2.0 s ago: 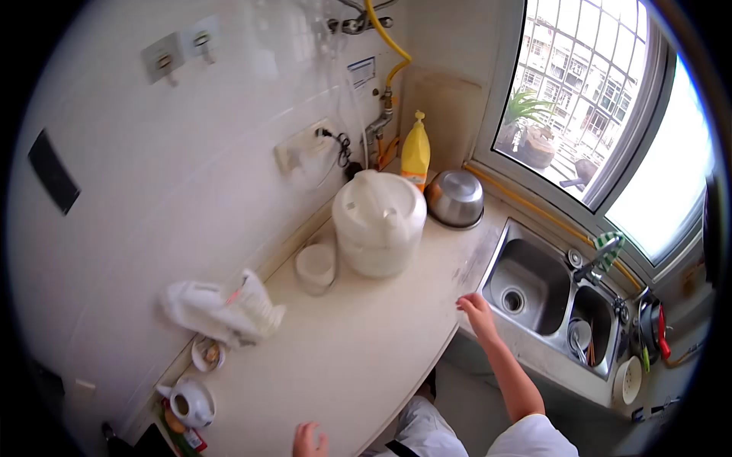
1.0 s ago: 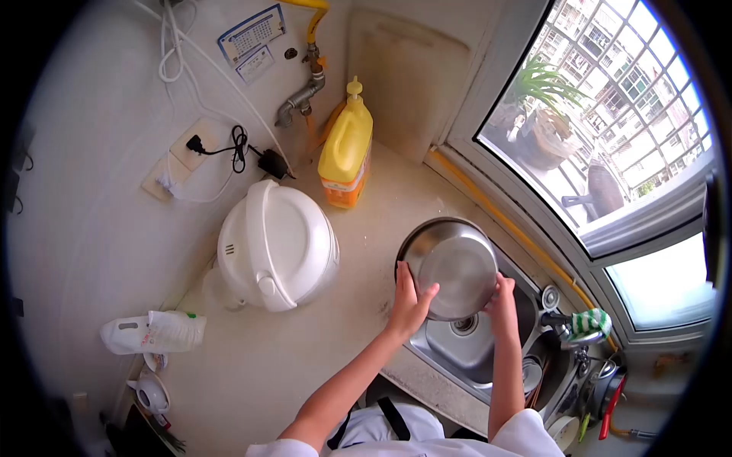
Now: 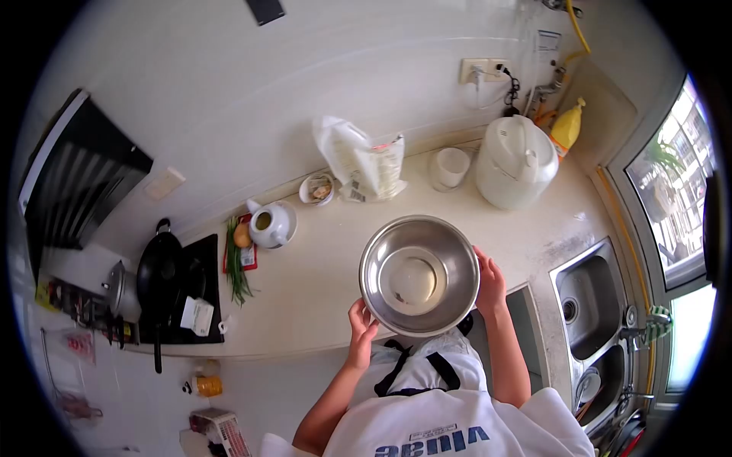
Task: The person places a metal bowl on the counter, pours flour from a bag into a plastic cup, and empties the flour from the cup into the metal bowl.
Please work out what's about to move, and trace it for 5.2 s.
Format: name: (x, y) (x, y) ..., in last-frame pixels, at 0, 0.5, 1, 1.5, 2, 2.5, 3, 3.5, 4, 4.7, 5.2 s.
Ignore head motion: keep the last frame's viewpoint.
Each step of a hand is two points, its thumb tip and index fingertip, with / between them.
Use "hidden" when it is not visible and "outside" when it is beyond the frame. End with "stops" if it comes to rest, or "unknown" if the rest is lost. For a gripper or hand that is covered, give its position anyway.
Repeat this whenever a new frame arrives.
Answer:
stainless steel bowl: (419, 275) (360, 287) stops
translucent plastic cup: (450, 168) (450, 168) (450, 168) (438, 168) (321, 246) (261, 276) (287, 312) (400, 204) (401, 215) stops
white and green flour bag: (363, 162) (363, 162) (363, 162) (363, 162) (363, 162) (363, 162) (362, 157) (471, 189) (491, 220) (492, 223) (494, 227)
left hand: (374, 326)/(363, 298) (334, 315)/(320, 299) (307, 339)/(302, 338) (313, 323)/(302, 321) (329, 269)/(271, 227) (270, 287)/(243, 276) (298, 324)/(269, 316) (421, 214)/(387, 207) (419, 221)/(383, 219) (479, 259)/(465, 274) (356, 183)/(347, 187)
right hand: (491, 259)/(473, 248) (413, 261)/(405, 257) (447, 193)/(466, 180) (437, 184)/(455, 160) (323, 270)/(324, 212) (385, 173)/(407, 147) (384, 156)/(391, 158) (484, 206)/(486, 211) (470, 271)/(476, 258) (472, 279)/(472, 270) (504, 220)/(507, 192)

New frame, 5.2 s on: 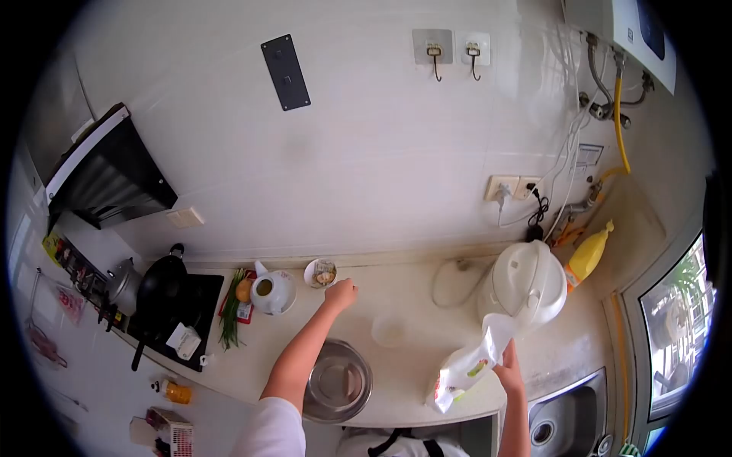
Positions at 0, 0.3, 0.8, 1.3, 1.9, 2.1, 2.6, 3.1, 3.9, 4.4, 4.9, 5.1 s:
white and green flour bag: (471, 364) (472, 370) (492, 376) (492, 387) (479, 367) (450, 340) (426, 336) (425, 333) (414, 320) (408, 318) stops
left hand: (354, 285)/(346, 286) (393, 285)/(381, 273) (476, 363)/(474, 361) (518, 371)/(516, 367) (501, 331)/(466, 341) (423, 270)/(392, 281) (368, 289)/(359, 301) (360, 301)/(352, 311) (350, 314)/(344, 320) (350, 316)/(345, 323) (353, 314)/(351, 320) (353, 313)/(351, 318)
right hand: (483, 360)/(497, 333) (488, 348)/(489, 332) (511, 373)/(515, 376) (472, 418)/(489, 393) (486, 400)/(500, 382) (496, 377)/(509, 359) (494, 358)/(507, 342) (491, 343)/(506, 327) (469, 318)/(488, 299) (463, 312)/(477, 291) (460, 304)/(473, 283) (454, 301)/(467, 279)

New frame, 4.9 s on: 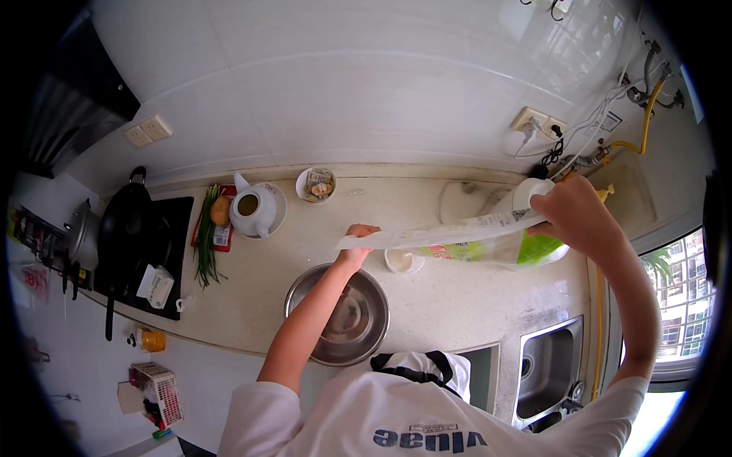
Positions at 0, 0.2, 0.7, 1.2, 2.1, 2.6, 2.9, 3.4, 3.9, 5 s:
white and green flour bag: (460, 241) (458, 238) (450, 233) (445, 230) (447, 228) (449, 229) (447, 228) (448, 228) (448, 229) (463, 231)
left hand: (371, 235)/(369, 242) (369, 233)/(367, 240) (363, 233)/(367, 239) (361, 235)/(358, 245) (363, 235)/(362, 244) (360, 235)/(369, 238) (351, 233)/(361, 235) (356, 236)/(369, 236) (367, 233)/(375, 243) (357, 214)/(364, 223)
right hand: (534, 236)/(553, 216) (529, 231)/(547, 211) (516, 221)/(531, 201) (509, 213)/(523, 196) (510, 210)/(521, 194) (508, 211)/(522, 192) (507, 214)/(522, 194) (505, 209)/(516, 191) (504, 209)/(513, 190) (527, 217)/(546, 199)

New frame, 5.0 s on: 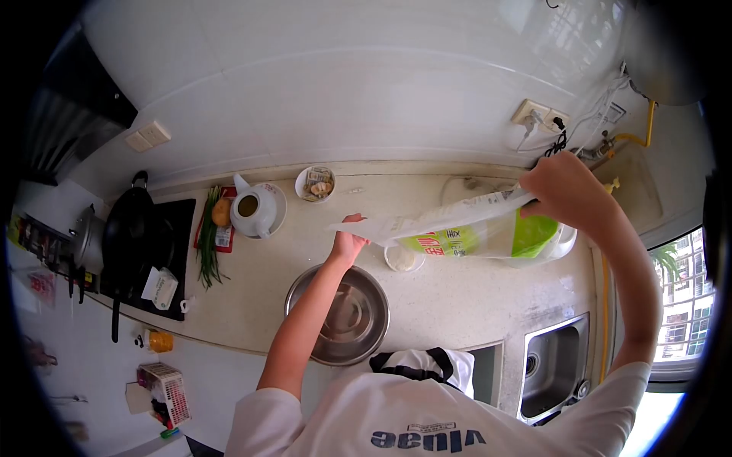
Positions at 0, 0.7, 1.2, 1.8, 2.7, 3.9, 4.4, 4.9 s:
white and green flour bag: (460, 230) (459, 232) (456, 233) (456, 239) (471, 244) (474, 242) stops
left hand: (354, 214)/(361, 222) (351, 217)/(355, 224) (344, 217)/(353, 220) (317, 217)/(335, 217) (418, 240)/(430, 221) (416, 230)/(438, 219) (423, 234)/(426, 222) (434, 263)/(427, 216)
right hand: (525, 216)/(545, 196) (513, 215)/(535, 203) (518, 215)/(533, 208) (510, 225)/(535, 213) (506, 229)/(531, 217) (520, 219)/(540, 209) (518, 222)/(541, 212) (514, 223)/(538, 213)

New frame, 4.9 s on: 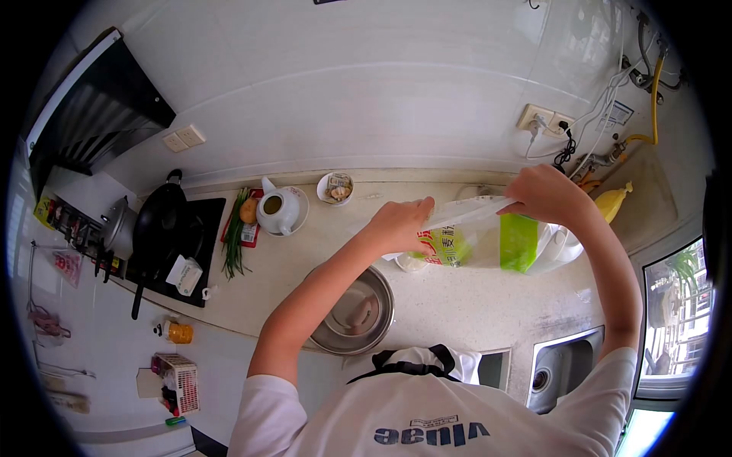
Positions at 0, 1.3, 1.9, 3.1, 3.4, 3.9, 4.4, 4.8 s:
left hand: (431, 255)/(425, 211) (431, 242)/(430, 211) (431, 236)/(437, 229) (421, 232)/(426, 227) stops
right hand: (501, 214)/(527, 205) (499, 212)/(524, 201) (501, 215)/(529, 205) (490, 207)/(513, 191) (485, 202)/(508, 188) (477, 198)/(500, 183) (475, 196)/(497, 182) (485, 201)/(507, 188)

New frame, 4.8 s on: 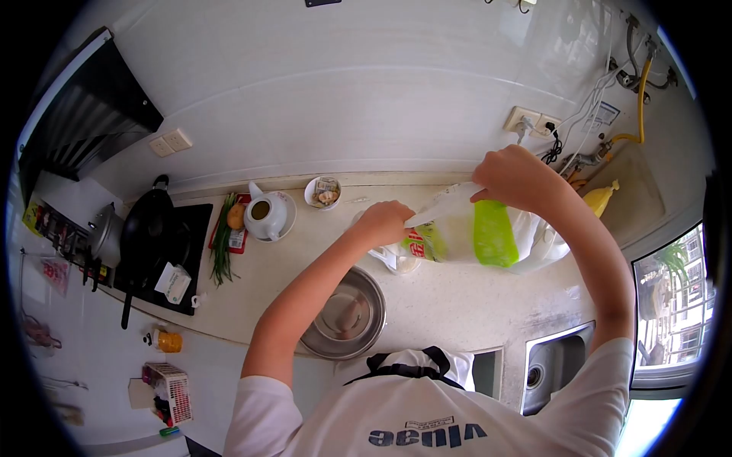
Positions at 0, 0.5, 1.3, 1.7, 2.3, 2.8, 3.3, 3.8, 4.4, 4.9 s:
white and green flour bag: (454, 230) (475, 255) (479, 287) (484, 291) (471, 292) (455, 269) (454, 273) (453, 277) (453, 277) (452, 264)
left hand: (409, 229)/(413, 226) (429, 236)/(431, 230) (458, 255)/(460, 254) (463, 263)/(464, 260) (458, 270)/(461, 264) (475, 267)/(471, 259) (456, 313)/(459, 291) (404, 248)/(408, 237) (411, 264)/(414, 260) (399, 254)/(409, 244)
right hand: (476, 202)/(498, 189) (518, 239)/(535, 237) (517, 295)/(527, 299) (514, 309)/(526, 304) (475, 304)/(490, 262) (479, 273)/(483, 265) (485, 274)/(489, 274) (478, 270)/(482, 269) (474, 274)/(476, 269) (485, 287)/(475, 270)

